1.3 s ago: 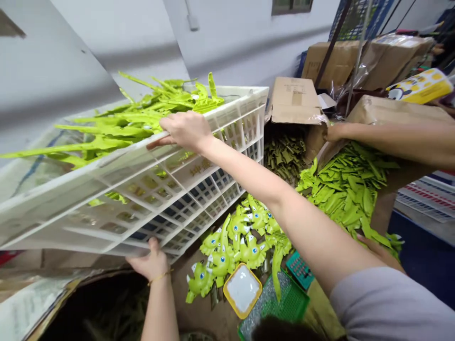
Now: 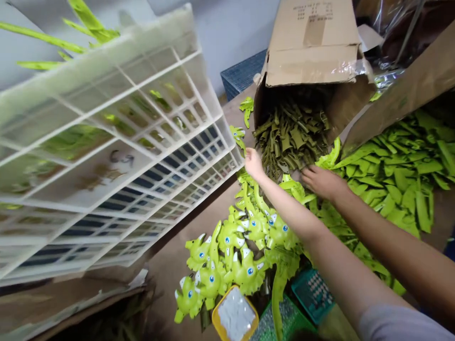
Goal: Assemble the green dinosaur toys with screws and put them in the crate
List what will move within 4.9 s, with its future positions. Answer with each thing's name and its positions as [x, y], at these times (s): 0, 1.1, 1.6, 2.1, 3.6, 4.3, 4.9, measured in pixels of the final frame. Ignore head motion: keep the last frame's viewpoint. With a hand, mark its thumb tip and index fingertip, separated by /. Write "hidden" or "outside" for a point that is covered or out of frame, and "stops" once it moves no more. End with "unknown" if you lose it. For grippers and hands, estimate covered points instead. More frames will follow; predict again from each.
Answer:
white plastic crate of green dinosaur parts: hidden hidden hidden [111, 179] [90, 187] [51, 185] outside
lime green dinosaur shell piece: [239, 138] [246, 151] [239, 213] hidden hidden hidden hidden
right hand: [266, 154]/[258, 152] [242, 165]/[246, 157] [237, 217]/[242, 213] [212, 257]/[214, 245] [170, 128]/[198, 123] [177, 146]/[203, 145] [245, 124]/[257, 106]

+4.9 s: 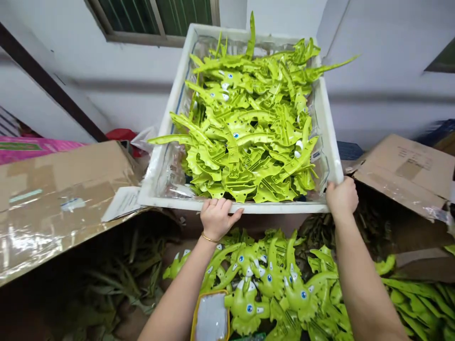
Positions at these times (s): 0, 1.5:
white plastic crate of green dinosaur parts: [245, 128] [253, 161]
left hand: [242, 208]/[231, 209] [158, 188]/[152, 192]
right hand: [330, 182]/[341, 179] [336, 207]/[348, 206]

